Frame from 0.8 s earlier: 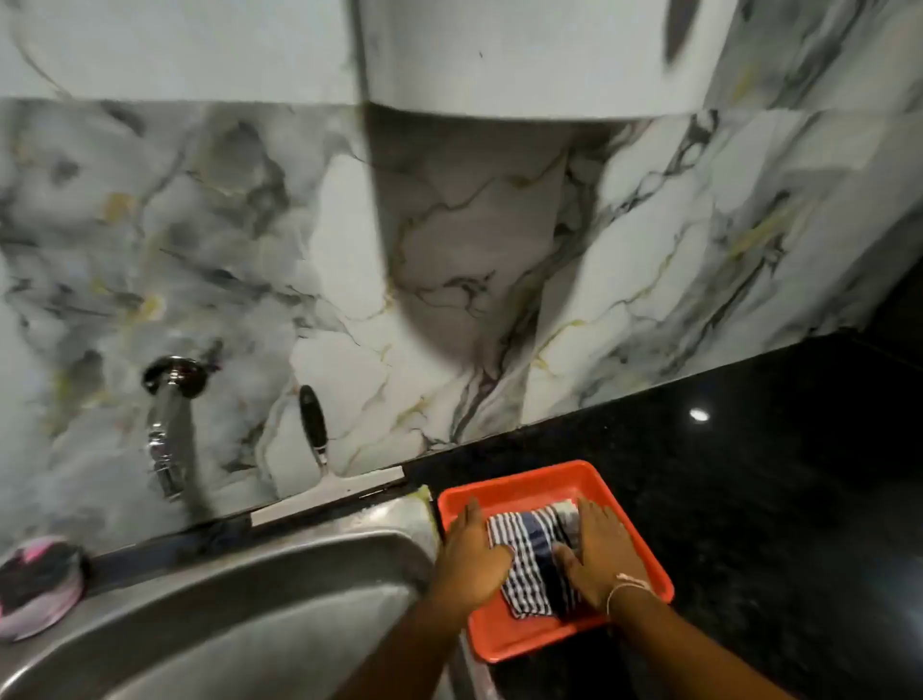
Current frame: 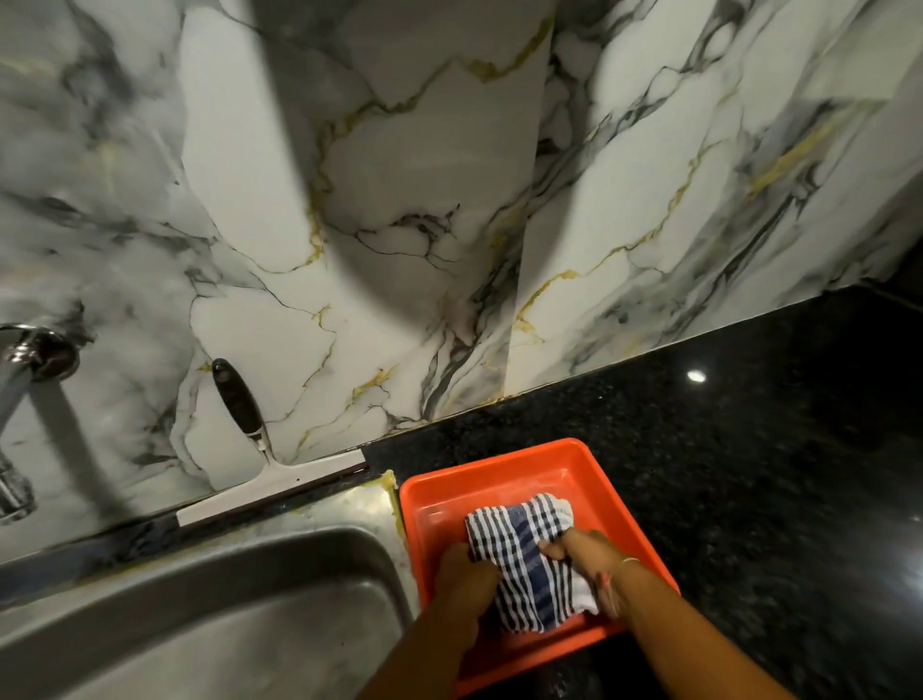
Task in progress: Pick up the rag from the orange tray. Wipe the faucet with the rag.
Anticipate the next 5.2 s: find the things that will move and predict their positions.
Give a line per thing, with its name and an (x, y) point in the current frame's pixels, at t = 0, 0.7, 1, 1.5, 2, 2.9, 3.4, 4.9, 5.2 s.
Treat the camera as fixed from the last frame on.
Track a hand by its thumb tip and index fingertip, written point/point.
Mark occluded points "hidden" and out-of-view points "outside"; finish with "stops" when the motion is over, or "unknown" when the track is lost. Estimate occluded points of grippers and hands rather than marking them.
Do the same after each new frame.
navy and white checked rag: (526, 563) (234, 370) outside outside (62, 372) outside (29, 430) outside outside
left hand: (494, 573)/(498, 558) outside outside outside outside outside outside outside outside
right hand: (543, 556)/(541, 554) (218, 378)/(237, 369) outside (21, 369)/outside (47, 454)/(51, 411) outside outside/(27, 419) (5, 429)/outside outside

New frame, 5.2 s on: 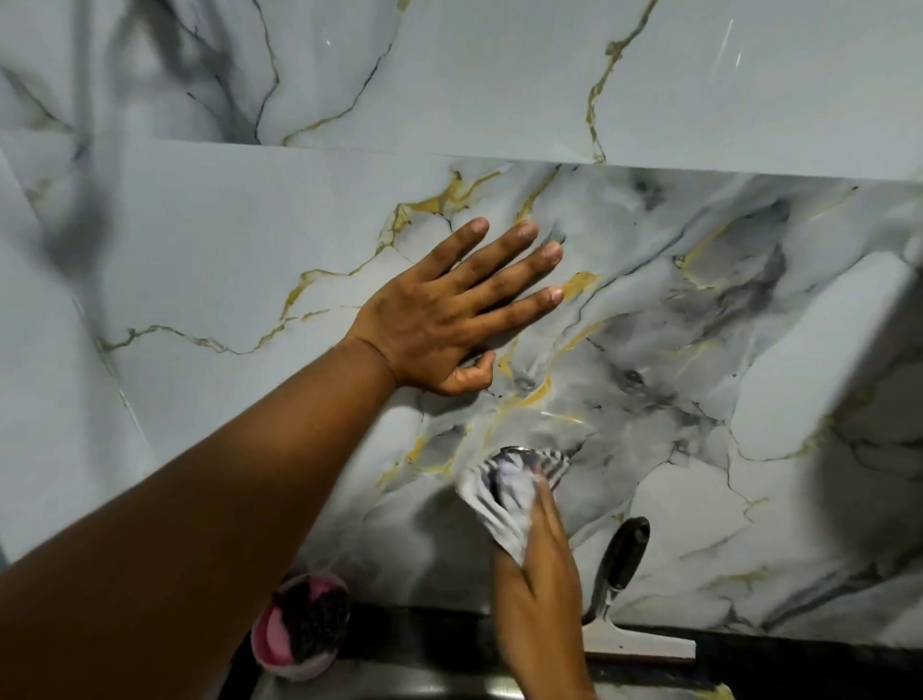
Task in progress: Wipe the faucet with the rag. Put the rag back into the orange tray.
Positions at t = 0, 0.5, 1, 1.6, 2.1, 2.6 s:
navy and white checked rag: (509, 495) (484, 483) (505, 512) (526, 592) outside outside
left hand: (498, 331)/(555, 264) (497, 332)/(557, 264) (497, 336)/(557, 266) (498, 336)/(557, 268) (623, 585)/(672, 618) outside
right hand: (481, 530)/(488, 457) (477, 545)/(483, 461) (453, 622)/(464, 560) (447, 689)/outside outside/(839, 690) outside

